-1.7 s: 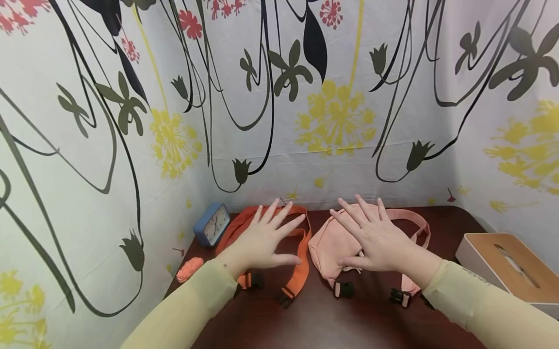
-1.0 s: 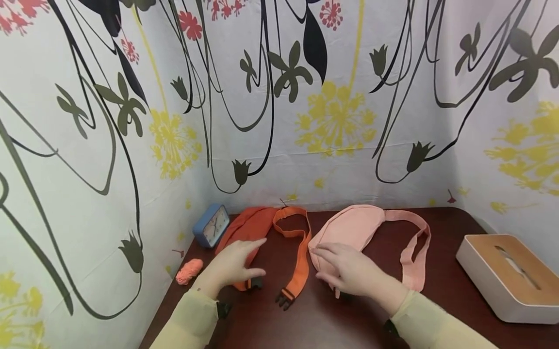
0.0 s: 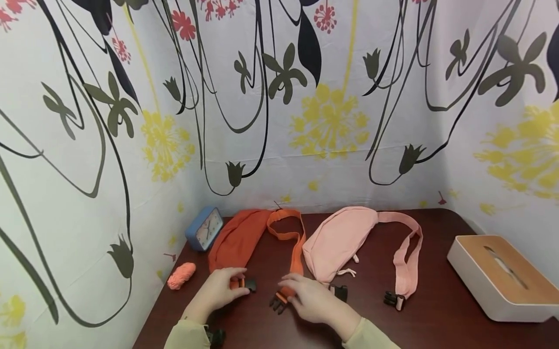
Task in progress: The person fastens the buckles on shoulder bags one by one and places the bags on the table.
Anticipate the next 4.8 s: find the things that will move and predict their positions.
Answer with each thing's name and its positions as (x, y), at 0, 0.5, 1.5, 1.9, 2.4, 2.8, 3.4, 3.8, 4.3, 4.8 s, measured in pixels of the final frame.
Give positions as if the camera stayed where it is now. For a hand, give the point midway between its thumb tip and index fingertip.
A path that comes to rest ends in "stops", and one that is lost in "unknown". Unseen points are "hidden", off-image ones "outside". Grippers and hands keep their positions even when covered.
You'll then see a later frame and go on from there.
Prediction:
right hand: (287, 292) (289, 298) (281, 293) (282, 298) (274, 281) (271, 279) (270, 280) (268, 280) (266, 280) (264, 280)

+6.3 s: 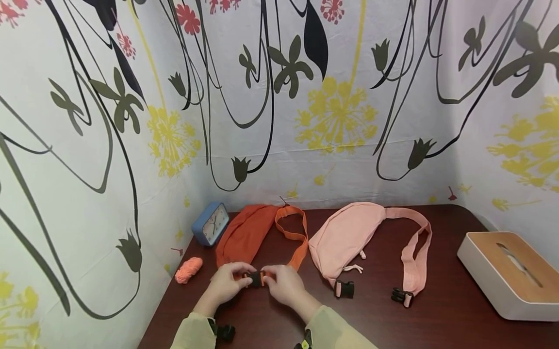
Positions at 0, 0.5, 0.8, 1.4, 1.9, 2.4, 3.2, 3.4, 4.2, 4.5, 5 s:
left hand: (259, 276) (260, 275) (259, 275) (260, 275) (261, 271) (275, 262) (325, 272) (332, 274) (347, 282) (348, 283) (350, 274)
right hand: (266, 275) (266, 277) (266, 277) (266, 274) (266, 270) (284, 258) (363, 248) (378, 253) (407, 290) (406, 292) (391, 269)

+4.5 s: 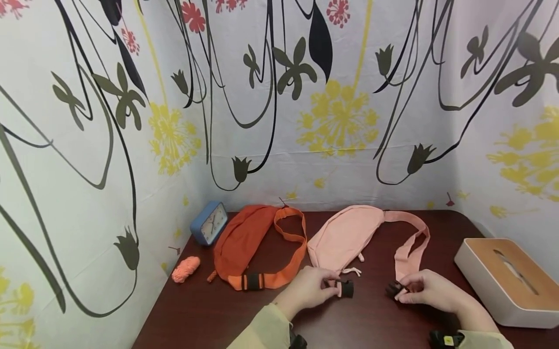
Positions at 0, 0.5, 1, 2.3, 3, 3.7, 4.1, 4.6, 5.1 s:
left hand: (346, 286) (348, 277) (349, 272) (350, 273) stops
right hand: (404, 296) (389, 273) (386, 272) (371, 270) (368, 272) (363, 273) stops

